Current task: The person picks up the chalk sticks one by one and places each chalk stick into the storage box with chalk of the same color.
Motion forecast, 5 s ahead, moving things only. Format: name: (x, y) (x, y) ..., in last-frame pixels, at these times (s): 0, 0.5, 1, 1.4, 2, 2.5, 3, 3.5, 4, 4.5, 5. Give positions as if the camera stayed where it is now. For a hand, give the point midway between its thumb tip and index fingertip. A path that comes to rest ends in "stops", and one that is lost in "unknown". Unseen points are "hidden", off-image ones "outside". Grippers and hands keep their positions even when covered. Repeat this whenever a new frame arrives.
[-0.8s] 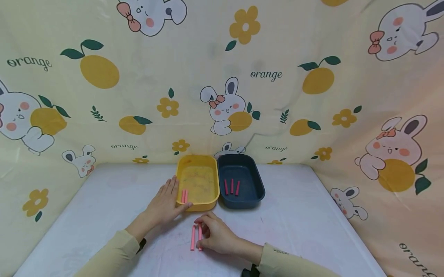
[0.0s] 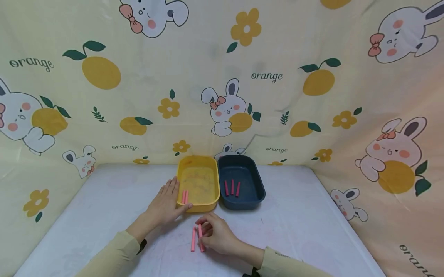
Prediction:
pink chalk stick: (201, 238) (206, 227) (211, 207) (209, 196) (200, 187) (194, 190) (191, 195) stops
right hand: (202, 232) (209, 219) (214, 197) (213, 187) (204, 179) (197, 182) (193, 188) (194, 189) (194, 190) (194, 191) (194, 186)

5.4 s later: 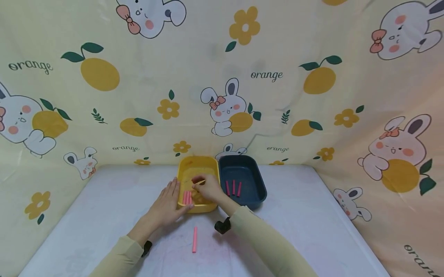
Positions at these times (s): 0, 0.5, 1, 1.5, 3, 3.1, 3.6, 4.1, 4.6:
right hand: (196, 183) (199, 183) (201, 194) (201, 212) (196, 238) (196, 238) (196, 236) (197, 234) (200, 230)

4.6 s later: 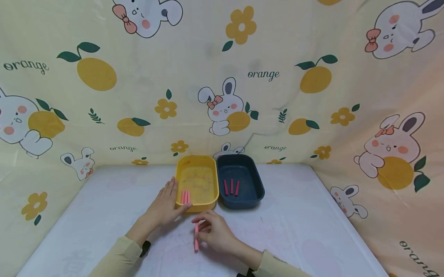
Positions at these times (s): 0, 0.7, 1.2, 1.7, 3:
pink chalk stick: (196, 237) (202, 220) (205, 202) (204, 193) (197, 195)
right hand: (198, 229) (205, 212) (209, 193) (209, 184) (200, 189)

